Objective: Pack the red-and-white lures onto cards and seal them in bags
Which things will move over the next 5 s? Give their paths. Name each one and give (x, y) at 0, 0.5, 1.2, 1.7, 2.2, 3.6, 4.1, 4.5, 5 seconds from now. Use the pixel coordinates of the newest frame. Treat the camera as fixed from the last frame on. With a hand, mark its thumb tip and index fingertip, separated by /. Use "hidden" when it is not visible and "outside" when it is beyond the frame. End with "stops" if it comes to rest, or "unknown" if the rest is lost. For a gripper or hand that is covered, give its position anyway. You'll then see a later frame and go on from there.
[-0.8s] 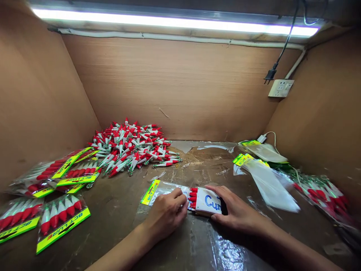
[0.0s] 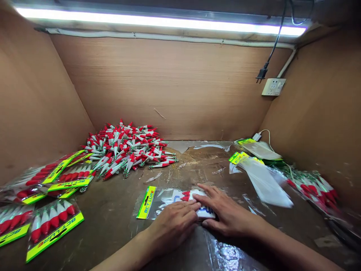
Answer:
white folded card with blue lettering: (202, 205) (196, 205) (162, 165) (187, 181) (202, 151) (205, 159) stops
clear bag with yellow header: (161, 203) (159, 197) (167, 198) (197, 227) (196, 223) (182, 202) (180, 204) (180, 203) (181, 201)
bunch of red-and-white lures: (187, 196) hidden hidden (196, 220) (193, 210) (185, 195) stops
left hand: (196, 225)/(200, 223) (199, 230)/(203, 185) (176, 183)/(181, 155) (176, 181)/(196, 174) (177, 181)/(187, 170) (185, 181)/(182, 183) (185, 182)/(181, 182) stops
right hand: (209, 226)/(195, 195) (201, 222)/(192, 195) (196, 153)/(196, 131) (187, 161)/(187, 154) (209, 139)/(209, 139) (189, 174)/(185, 167) (186, 175)/(182, 168) (186, 174)/(180, 166) (188, 168)/(184, 164)

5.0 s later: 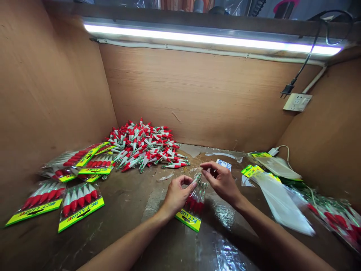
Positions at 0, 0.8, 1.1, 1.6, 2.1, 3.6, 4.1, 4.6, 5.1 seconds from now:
clear bag with yellow header: (193, 203) (194, 205) (194, 206) (194, 211) (197, 214) (194, 201) (194, 201) (194, 201) (199, 201)
bunch of red-and-white lures: (196, 197) (197, 198) (197, 200) (197, 205) (197, 206) (196, 195) (197, 196) (197, 197) (199, 195)
left hand: (197, 182)/(194, 184) (198, 185)/(195, 183) (199, 185)/(196, 183) (199, 186)/(195, 182) (201, 194)/(195, 177) (200, 184)/(197, 190) (201, 188)/(198, 189) (201, 188)/(194, 190) (202, 188)/(202, 189)
right hand: (204, 172)/(200, 167) (207, 176)/(205, 174) (206, 178)/(205, 178) (203, 181)/(198, 182) (201, 177)/(197, 168) (206, 166)/(204, 156) (203, 187)/(198, 178) (202, 186)/(199, 181) (203, 178)/(201, 178)

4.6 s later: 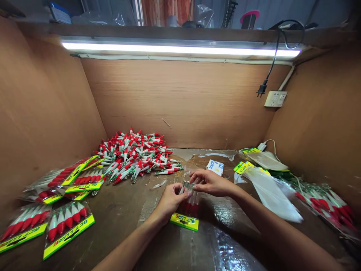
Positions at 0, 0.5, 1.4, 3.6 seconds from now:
clear bag with yellow header: (187, 206) (191, 205) (193, 211) hidden
left hand: (192, 192)/(187, 195) (193, 192)/(195, 193) (188, 184)/(192, 183) unknown
right hand: (193, 189)/(191, 185) (194, 182)/(192, 182) (192, 181)/(193, 182) (206, 174)/(202, 163)

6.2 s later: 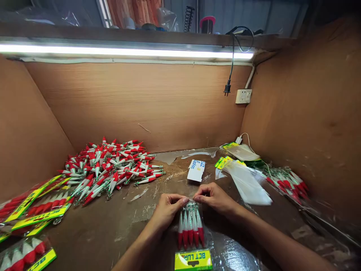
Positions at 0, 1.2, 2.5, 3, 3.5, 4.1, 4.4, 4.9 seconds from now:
white folded card with blue lettering: (196, 170) (196, 170) (196, 170) (196, 170) (195, 172) (168, 214) (173, 216) (178, 216)
clear bag with yellow header: (191, 235) (191, 243) (190, 241) (70, 189) outside stops
bunch of red-and-white lures: (191, 226) (190, 235) (189, 234) (68, 187) outside stops
left hand: (190, 199)/(192, 201) (188, 219)/(191, 210) (189, 215)/(187, 208) (40, 189)/(36, 187) (63, 200)/(43, 194) (161, 207)/(149, 177) (167, 233)/(161, 195) (157, 221)/(168, 199)
right hand: (196, 198)/(195, 201) (199, 207)/(196, 211) (197, 212)/(196, 206) (205, 194)/(202, 182) (201, 188)/(195, 173) (177, 186)/(178, 186) (151, 179)/(149, 176) (134, 162)/(136, 165)

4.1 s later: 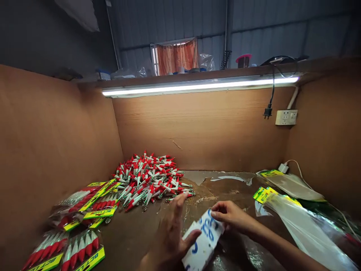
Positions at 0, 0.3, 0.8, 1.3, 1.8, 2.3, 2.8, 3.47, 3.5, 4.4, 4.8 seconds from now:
white folded card with blue lettering: (202, 241) (204, 244) (209, 247) (202, 232) (199, 226) (197, 221) (194, 230) (200, 235) stops
red-and-white lure: hidden hidden (174, 177) (203, 186) (202, 187) (212, 205) (210, 218) (207, 240) stops
red-and-white lure: hidden hidden hidden hidden hidden hidden hidden hidden hidden (202, 194) (194, 193)
left hand: (200, 229)/(189, 193) (202, 265)/(195, 215) (191, 245)/(202, 222) (198, 250)/(198, 210) (194, 241)/(194, 208) (194, 235)/(191, 204) (193, 245)/(194, 209) (195, 259)/(197, 215) (195, 259)/(197, 215) (197, 243)/(197, 213) (196, 202)/(195, 190)
right hand: (213, 210)/(213, 210) (184, 194)/(182, 191) (171, 175)/(172, 177) (209, 191)/(207, 188) (212, 190)/(208, 189) (215, 204)/(217, 205) (205, 232)/(204, 231) (183, 183)/(184, 183) (183, 182)/(184, 182) (220, 194)/(221, 195) (218, 195)/(219, 198)

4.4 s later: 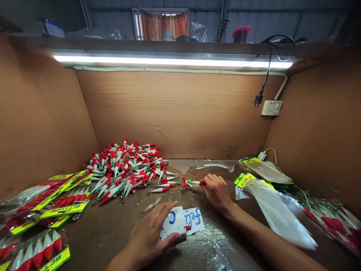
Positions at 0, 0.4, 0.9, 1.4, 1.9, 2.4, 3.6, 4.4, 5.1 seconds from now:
white folded card with blue lettering: (180, 222) (180, 225) (180, 225) (180, 225) (179, 223) (182, 227) (183, 221) (184, 221) (186, 232)
red-and-white lure: (187, 228) (188, 228) (188, 228) (188, 228) (189, 228) (191, 239) (190, 231) (192, 232) (193, 245)
red-and-white lure: (196, 183) (195, 184) (194, 185) (197, 184) (189, 217) (190, 228) (190, 222) (191, 224) (191, 236)
red-and-white lure: (185, 185) (175, 185) (180, 186) (181, 194) (181, 194) (176, 195) (193, 190) (188, 216) (189, 227)
left hand: (177, 235)/(179, 205) (178, 194)/(179, 182) (182, 187)/(184, 185) (171, 190)/(172, 187) (174, 243)/(176, 206) (173, 249)/(178, 209) (172, 240)/(177, 204) (173, 243)/(179, 205) (172, 256)/(180, 210)
right hand: (204, 184)/(204, 185) (202, 185)/(202, 187) (201, 185)/(202, 189) (202, 186)/(202, 188) (187, 216)/(185, 219) (181, 199)/(177, 200) (201, 191)/(200, 188) (193, 206)/(188, 207) (188, 183)/(185, 181)

